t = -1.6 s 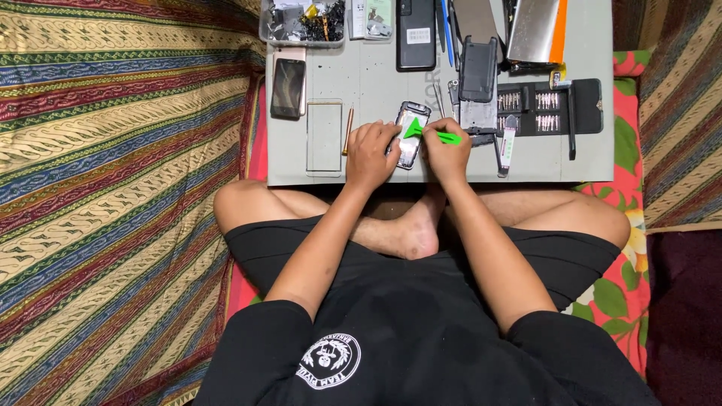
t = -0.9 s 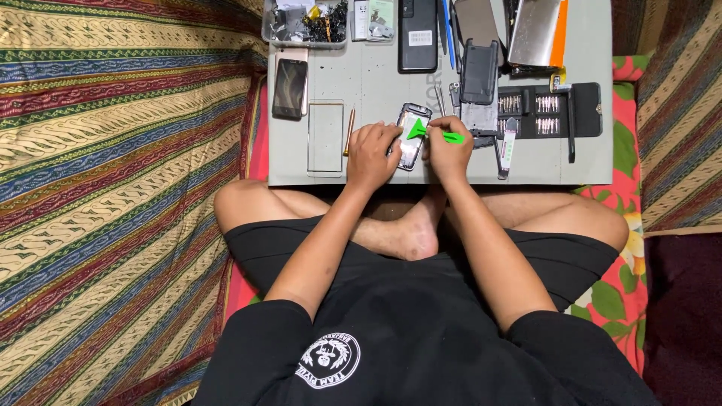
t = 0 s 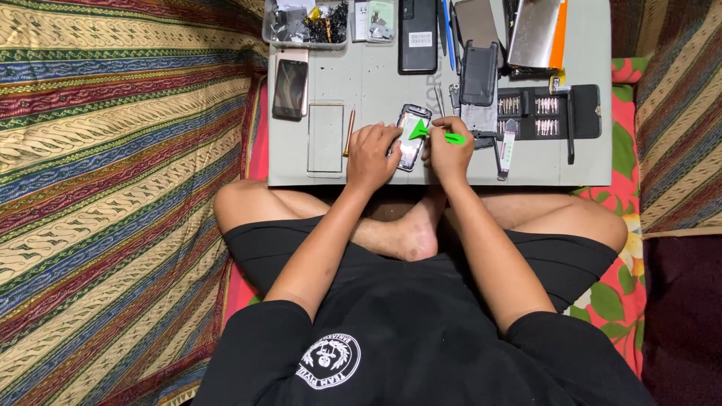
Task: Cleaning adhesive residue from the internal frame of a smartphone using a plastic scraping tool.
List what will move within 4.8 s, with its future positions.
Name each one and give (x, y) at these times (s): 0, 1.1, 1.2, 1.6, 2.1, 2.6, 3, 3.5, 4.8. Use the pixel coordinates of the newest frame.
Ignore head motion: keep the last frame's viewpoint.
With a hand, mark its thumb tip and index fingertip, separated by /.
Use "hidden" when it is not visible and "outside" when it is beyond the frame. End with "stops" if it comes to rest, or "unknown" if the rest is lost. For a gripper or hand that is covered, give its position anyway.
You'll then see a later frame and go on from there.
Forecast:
right hand: (435, 132)/(432, 126) (438, 133)/(435, 124) (438, 133)/(435, 124) (427, 129)/(428, 120) (439, 132)/(435, 121) (438, 133)/(430, 119) (430, 127)/(426, 110) (435, 131)/(432, 131) (420, 131)/(427, 137)

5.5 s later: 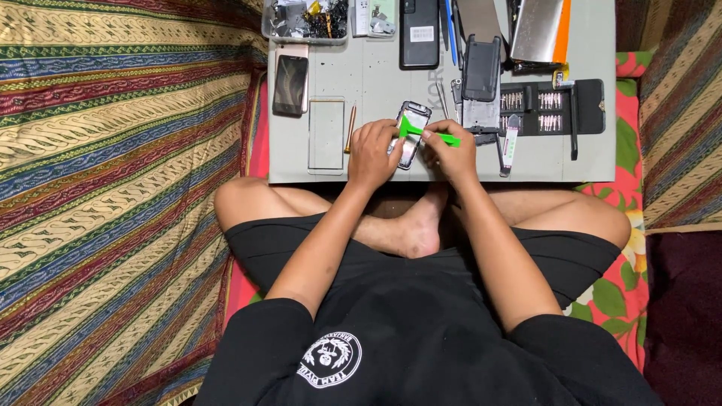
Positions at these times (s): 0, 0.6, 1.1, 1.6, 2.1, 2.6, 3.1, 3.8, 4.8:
left hand: (405, 139)/(398, 132) (398, 132)/(395, 134) (397, 116)/(399, 118) (406, 133)/(399, 104) (410, 139)/(398, 109) stops

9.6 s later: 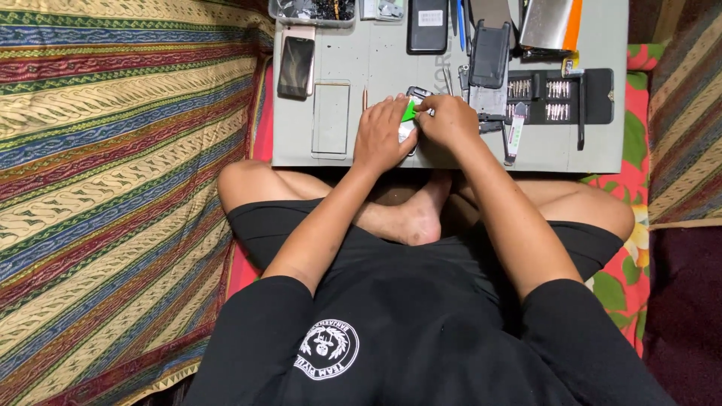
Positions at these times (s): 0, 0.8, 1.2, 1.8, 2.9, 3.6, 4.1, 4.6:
green plastic scraper: (428, 114) (441, 122) (431, 119) (432, 119) (430, 119) (440, 120) (428, 103) (429, 102)
left hand: (419, 129)/(407, 98) (421, 129)/(407, 99) (420, 130)/(409, 100) (421, 130)/(408, 100) (420, 131)/(409, 101) (423, 132)/(410, 101) (425, 149)/(408, 97) (422, 143)/(407, 96)
right hand: (423, 116)/(422, 113) (436, 124)/(434, 122) (426, 120)/(425, 117) (428, 121)/(427, 117) (424, 120)/(423, 117) (435, 121)/(432, 117) (429, 119)/(418, 115) (429, 120)/(417, 117)

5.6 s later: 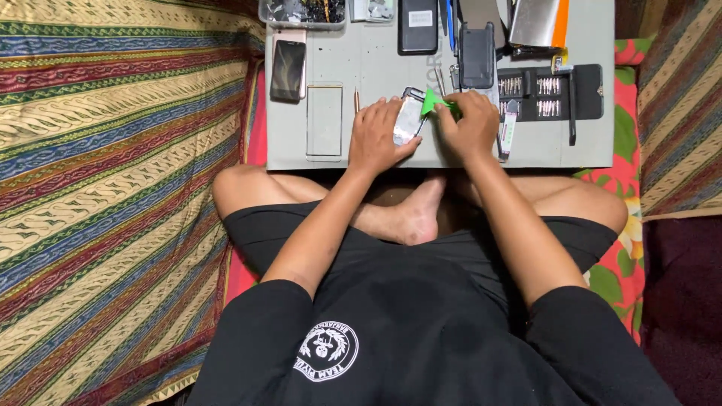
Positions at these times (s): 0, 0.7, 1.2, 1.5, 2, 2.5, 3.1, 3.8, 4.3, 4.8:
green plastic scraper: (447, 106) (436, 112) (441, 107) (443, 103) (440, 105) (432, 110) stops
left hand: (420, 138)/(401, 100) (418, 134)/(401, 104) (419, 144)/(408, 119) (422, 144)/(408, 124) (424, 148)/(408, 123) (425, 150)/(401, 119) (423, 146)/(405, 116) (425, 146)/(404, 103) stops
right hand: (436, 106)/(445, 101) (422, 111)/(432, 106) (440, 111)/(437, 100) (442, 106)/(439, 95) (439, 106)/(436, 97) (431, 112)/(429, 101) (428, 112)/(423, 107) (436, 110)/(425, 108) (441, 112)/(431, 103) (433, 109)/(426, 104)

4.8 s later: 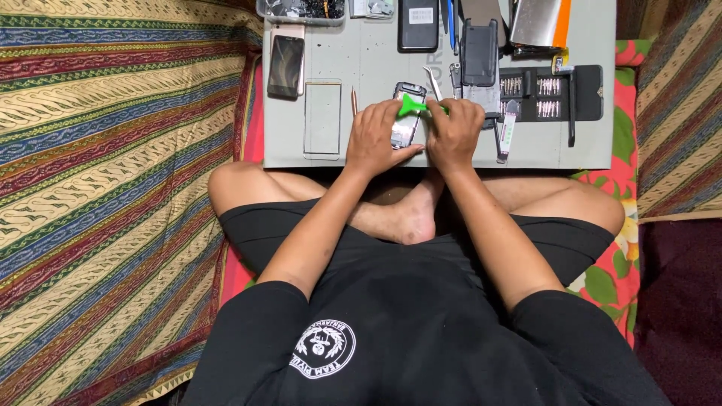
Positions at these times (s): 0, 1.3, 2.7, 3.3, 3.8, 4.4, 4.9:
green plastic scraper: (428, 107) (431, 103) (439, 101) (447, 100) (445, 99) stops
left hand: (425, 146)/(402, 101) (403, 121)/(406, 102) (420, 143)/(400, 96) stops
right hand: (432, 107)/(425, 102) (430, 105)/(466, 79) (427, 110)/(434, 93) (433, 109)/(442, 93) (431, 106)/(440, 94) stops

